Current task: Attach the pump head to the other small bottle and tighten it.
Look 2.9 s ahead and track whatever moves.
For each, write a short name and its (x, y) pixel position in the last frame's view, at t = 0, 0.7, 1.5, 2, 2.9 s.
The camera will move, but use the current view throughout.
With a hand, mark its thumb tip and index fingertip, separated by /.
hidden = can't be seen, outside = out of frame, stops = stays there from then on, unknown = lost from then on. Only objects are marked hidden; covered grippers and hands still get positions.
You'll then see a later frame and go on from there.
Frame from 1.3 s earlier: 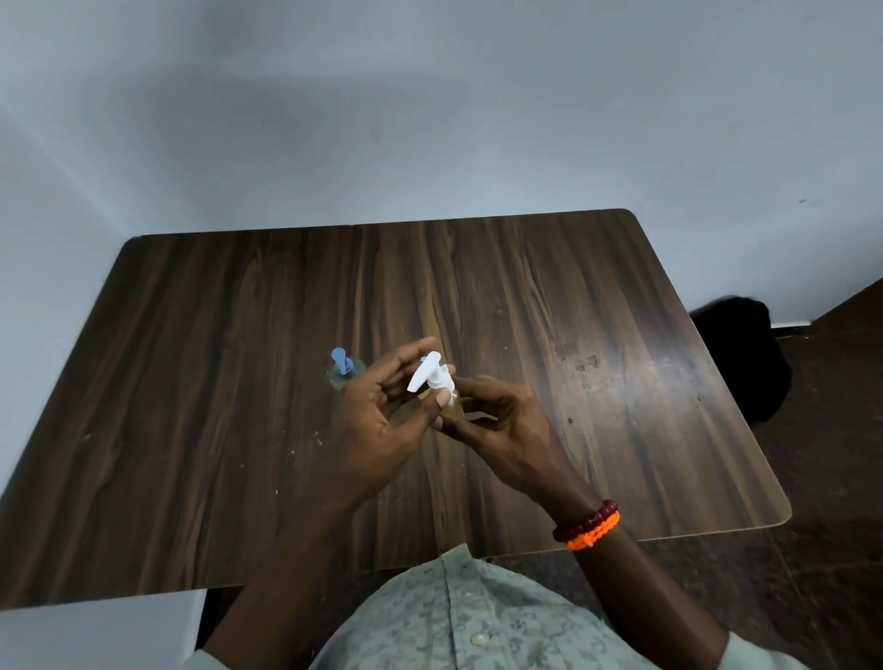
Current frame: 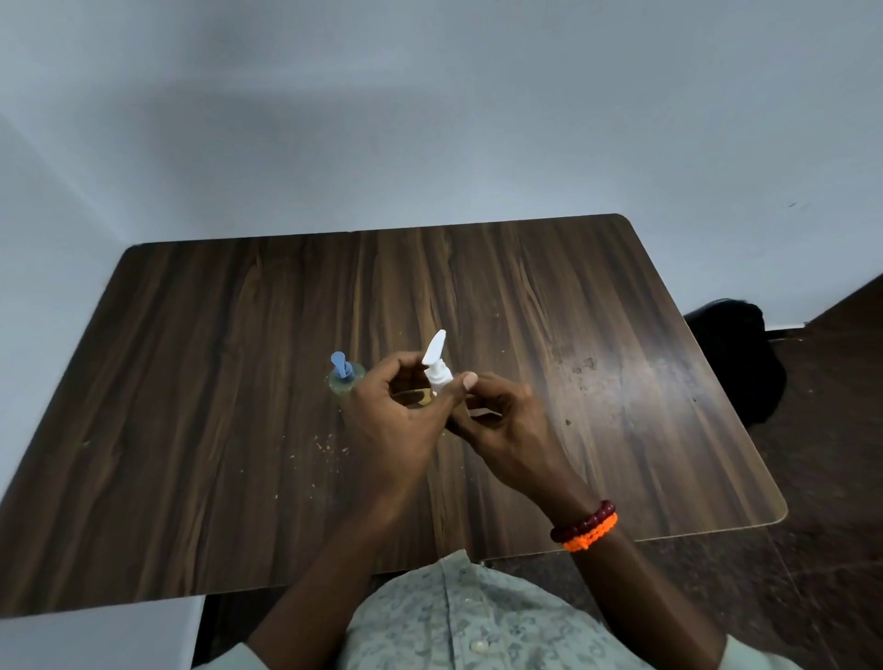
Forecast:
white pump head: (437, 361) (461, 367) (498, 397) (498, 372) (497, 372)
small clear bottle: (447, 398) (463, 403) (498, 418) (496, 385) (493, 381)
left hand: (466, 377)/(434, 355) (474, 388)/(446, 373) (500, 404)/(497, 394) (499, 372)/(494, 361) (498, 372)/(492, 357)
right hand: (445, 403)/(438, 387) (461, 400)/(454, 382) (490, 413)/(488, 399) (497, 382)/(495, 370) (498, 383)/(496, 370)

